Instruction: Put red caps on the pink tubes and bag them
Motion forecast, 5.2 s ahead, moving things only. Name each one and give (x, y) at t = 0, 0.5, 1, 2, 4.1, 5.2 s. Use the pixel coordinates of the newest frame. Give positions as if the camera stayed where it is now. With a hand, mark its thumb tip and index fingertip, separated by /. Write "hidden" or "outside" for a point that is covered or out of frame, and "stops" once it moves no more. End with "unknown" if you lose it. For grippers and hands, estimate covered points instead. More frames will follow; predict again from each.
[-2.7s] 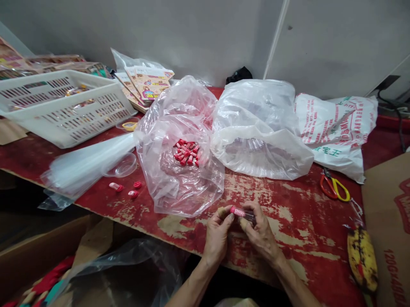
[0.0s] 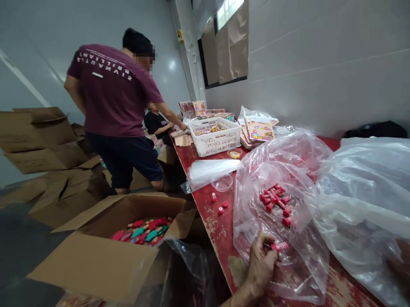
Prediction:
pink tube with red cap: (280, 247) (305, 299) outside outside outside outside
pink tube with red cap: hidden hidden hidden hidden (317, 299) outside
left hand: (277, 252)/(276, 245) outside/(304, 296) outside outside outside/(310, 297) outside

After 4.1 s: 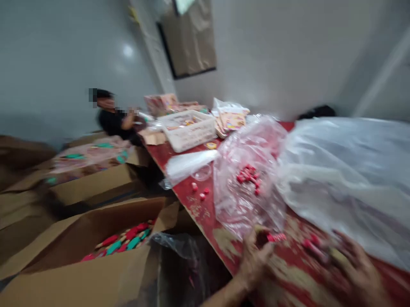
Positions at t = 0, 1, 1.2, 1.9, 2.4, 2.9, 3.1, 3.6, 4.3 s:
pink tube with red cap: (276, 237) (308, 288) (310, 291) (301, 265) (296, 251) stops
pink tube with red cap: hidden hidden hidden hidden hidden (250, 205) (258, 226) (282, 242) (307, 283)
left hand: (274, 243)/(270, 236) (308, 289)/(302, 268) (305, 291)/(303, 270) (250, 210)/(253, 208) (246, 178)/(246, 176) (250, 205)/(248, 201) (258, 227)/(256, 221) (281, 241)/(276, 233) (306, 281)/(305, 272)
right hand: (336, 249)/(336, 239) (324, 301)/(320, 290) (318, 298)/(315, 286) (302, 270)/(300, 268) (312, 259)/(302, 245) (330, 190)/(331, 187) (329, 194)/(331, 192) (322, 260)/(312, 244) (321, 297)/(313, 278)

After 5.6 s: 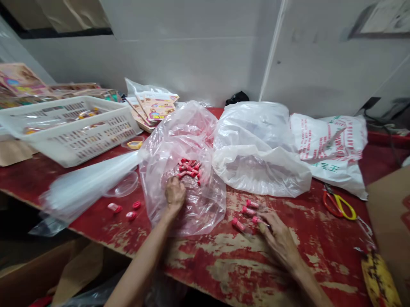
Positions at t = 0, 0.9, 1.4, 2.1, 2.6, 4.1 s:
pink tube with red cap: (258, 221) (249, 221) stops
pink tube with red cap: hidden (216, 217) (210, 218) (237, 241) (248, 250) (221, 232)
clear plastic tube cover: hidden hidden (251, 187) (267, 227) (266, 247) hidden
left hand: (180, 183)/(183, 178) (208, 227)/(213, 220) (204, 224)/(206, 216) (232, 245)/(227, 236) (243, 255)/(237, 246) (201, 182)/(202, 179)
right hand: (262, 222)/(256, 216) (246, 161)/(243, 159) (247, 182)/(246, 179) (268, 237)/(263, 213) (263, 252)/(266, 242) (232, 243)/(222, 234)

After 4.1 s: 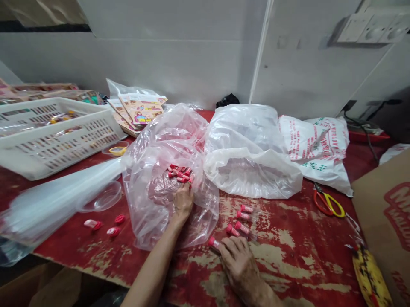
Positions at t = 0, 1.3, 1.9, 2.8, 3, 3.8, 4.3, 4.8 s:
pink tube with red cap: (215, 244) (224, 231) stops
pink tube with red cap: hidden (203, 251) (240, 249) (254, 272) (254, 275) (268, 264) (275, 252) (284, 261)
clear plastic tube cover: hidden (257, 191) (260, 247) (266, 280) (264, 283) (276, 261) (283, 257) (290, 253)
left hand: (191, 189)/(193, 185) (198, 256)/(198, 246) (236, 254)/(229, 243) (247, 274)/(247, 264) (248, 276)/(249, 265) (254, 273)/(255, 263) (219, 243)/(223, 239) (220, 245)/(223, 241)
right hand: (226, 254)/(216, 245) (252, 192)/(253, 184) (269, 247)/(267, 235) (258, 279)/(255, 273) (255, 277)/(252, 276) (270, 268)/(274, 245) (276, 258)/(275, 239) (291, 261)/(288, 236)

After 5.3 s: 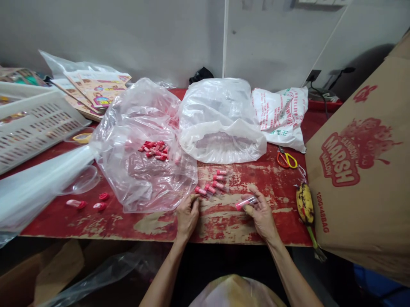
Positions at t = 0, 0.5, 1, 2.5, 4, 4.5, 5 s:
pink tube with red cap: (242, 205) (239, 204) (239, 201) (245, 211) hidden hidden (231, 202)
right hand: (245, 204)/(250, 191) (240, 209)/(236, 196) (241, 206)/(236, 191) (249, 204)/(250, 197) unknown

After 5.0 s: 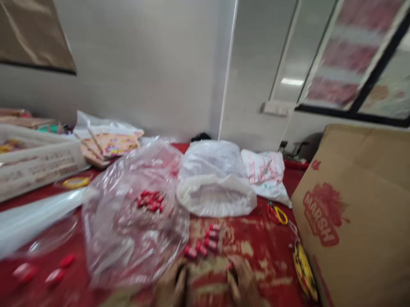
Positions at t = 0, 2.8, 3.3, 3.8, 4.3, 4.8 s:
pink tube with red cap: (230, 267) hidden hidden hidden (202, 289) (190, 257)

